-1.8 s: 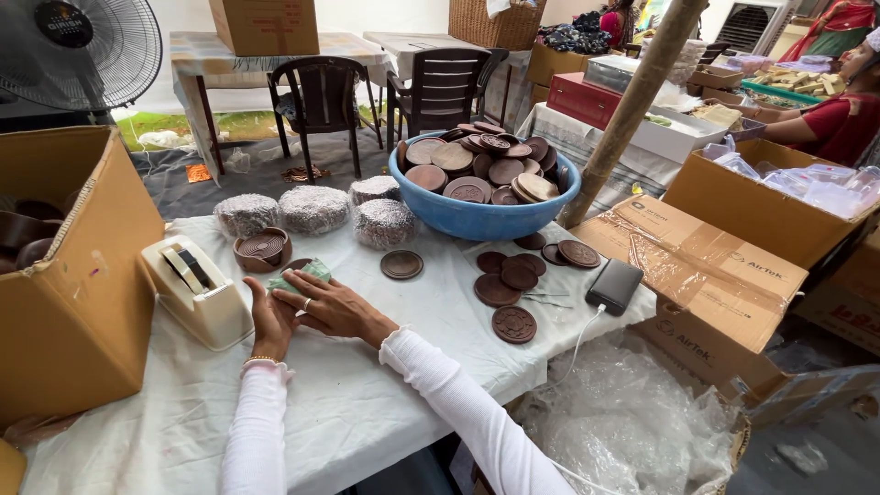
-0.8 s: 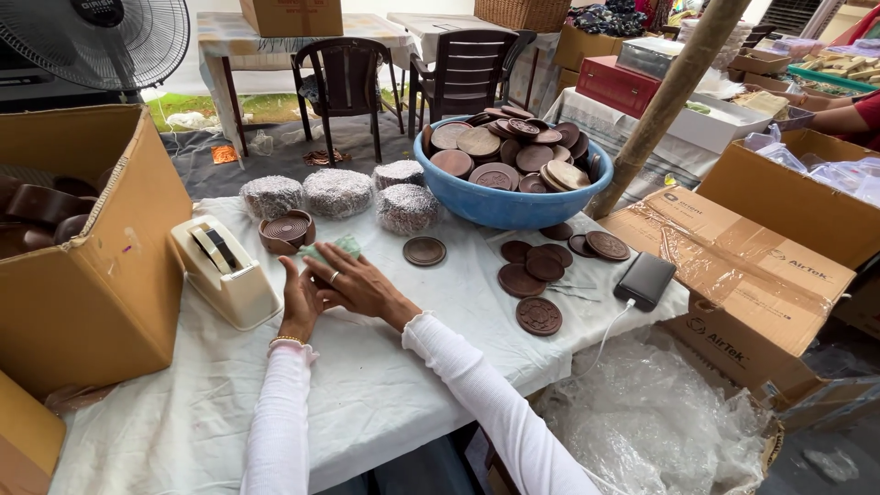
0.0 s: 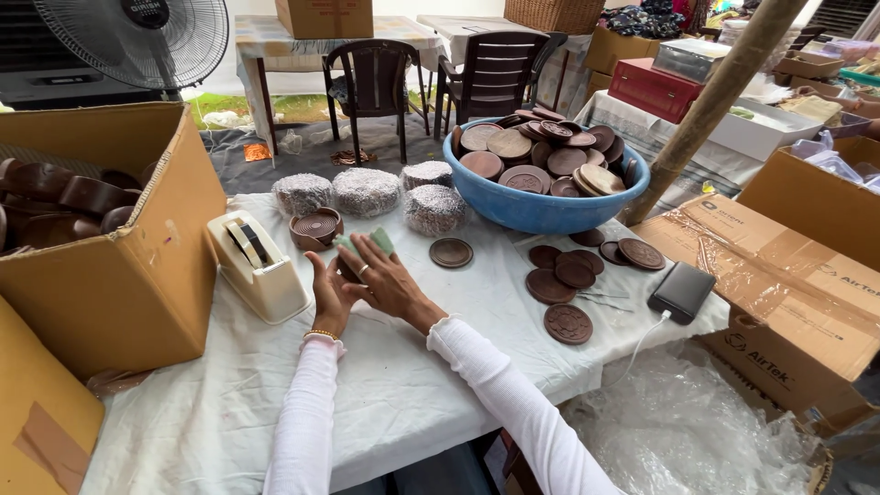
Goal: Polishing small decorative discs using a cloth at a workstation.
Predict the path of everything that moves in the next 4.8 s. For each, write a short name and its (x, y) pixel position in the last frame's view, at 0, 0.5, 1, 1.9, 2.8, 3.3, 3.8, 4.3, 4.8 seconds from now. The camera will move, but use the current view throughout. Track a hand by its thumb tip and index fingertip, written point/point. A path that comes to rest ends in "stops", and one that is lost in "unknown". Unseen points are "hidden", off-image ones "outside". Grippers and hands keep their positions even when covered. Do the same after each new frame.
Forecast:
left hand: (305, 254)/(354, 247) (316, 252)/(366, 252) (319, 252)/(362, 253) (319, 247)/(362, 254) (306, 251)/(341, 240) (307, 252)/(348, 242) (327, 253)/(361, 252) (301, 255)/(342, 239) (303, 257)/(344, 246)
right hand: (341, 287)/(340, 243) (346, 280)/(347, 237) (345, 281)/(344, 240) (347, 265)/(345, 231) (340, 293)/(335, 253) (353, 275)/(353, 238) (346, 281)/(338, 244) (344, 290)/(338, 252) (354, 277)/(357, 237)

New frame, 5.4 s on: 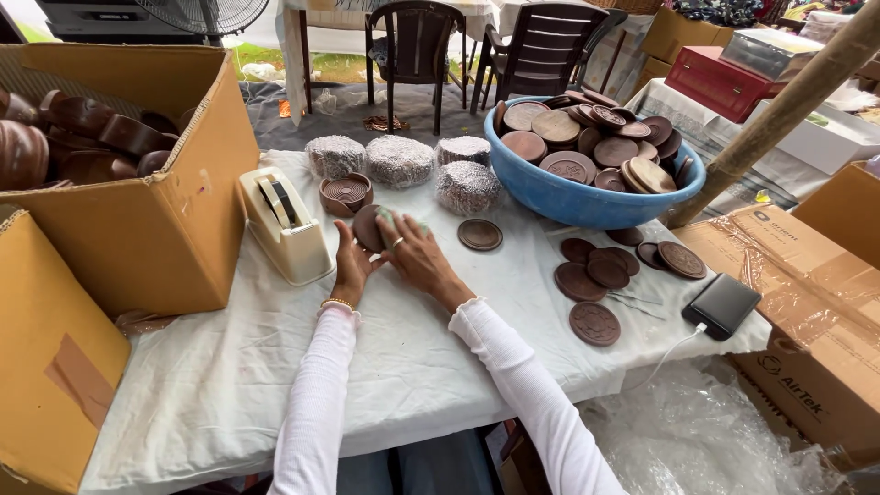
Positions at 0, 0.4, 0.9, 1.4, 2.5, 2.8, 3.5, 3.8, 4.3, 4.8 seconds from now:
green polishing cloth: (393, 221) (399, 216) (385, 222) (375, 232) (396, 221) (397, 217) (413, 234) (396, 217) (398, 216) (391, 223)
dark brown wooden disc: (371, 230) (390, 243) (376, 250) (375, 257) (386, 249) (386, 248) (393, 245) (388, 251) stops
left hand: (334, 223)/(368, 215) (407, 255)/(401, 225) (387, 258)/(382, 239) (389, 259)/(386, 250) (402, 255)/(393, 244) (401, 256)/(393, 240) (402, 259)/(395, 242) (401, 260)/(394, 241) (411, 255)/(403, 242) (404, 257)/(397, 252)
right hand: (381, 257)/(382, 214) (390, 241)/(390, 203) (376, 263)/(365, 226) (375, 268)/(363, 231) (397, 232)/(392, 207) (393, 240)/(393, 206) (407, 237)/(412, 217) (394, 247)/(394, 210) (404, 239)/(392, 213) (398, 249)/(382, 224)

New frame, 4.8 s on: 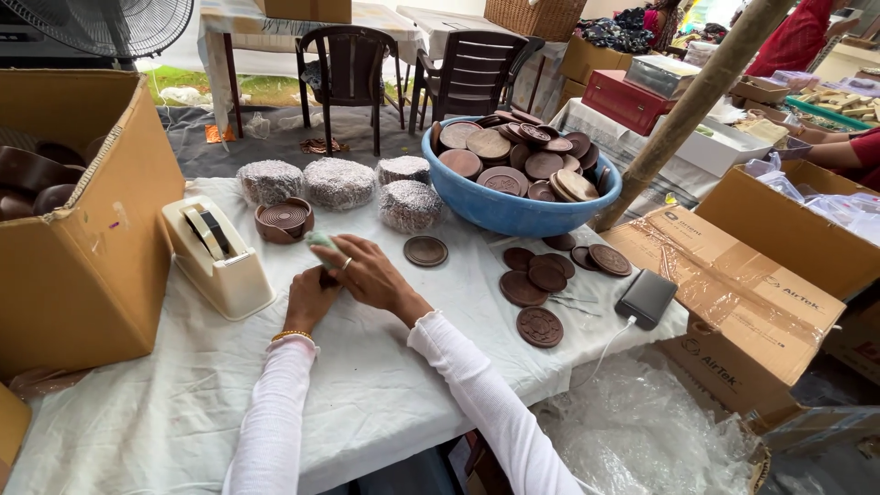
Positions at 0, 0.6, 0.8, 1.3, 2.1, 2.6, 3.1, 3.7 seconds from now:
green polishing cloth: (322, 243) (320, 247) (324, 238) (315, 244) (325, 237) (326, 244) (361, 258) (354, 244)
dark brown wooden disc: (329, 275) (327, 278) (329, 273) (324, 274) (329, 270) (333, 272) (344, 260) (337, 261)
left hand: (341, 278)/(333, 273) (333, 277)/(327, 277) (338, 277)/(334, 270) (332, 272)/(326, 272) (340, 274)/(335, 269) (342, 275)/(336, 271) (354, 269)/(344, 259) (346, 263)/(337, 248)
right hand: (331, 270)/(312, 245) (324, 273)/(311, 251) (329, 264)/(316, 242) (319, 271)/(304, 248) (329, 265)/(315, 239) (333, 270)/(317, 248) (361, 242)/(357, 234) (348, 252)/(350, 224)

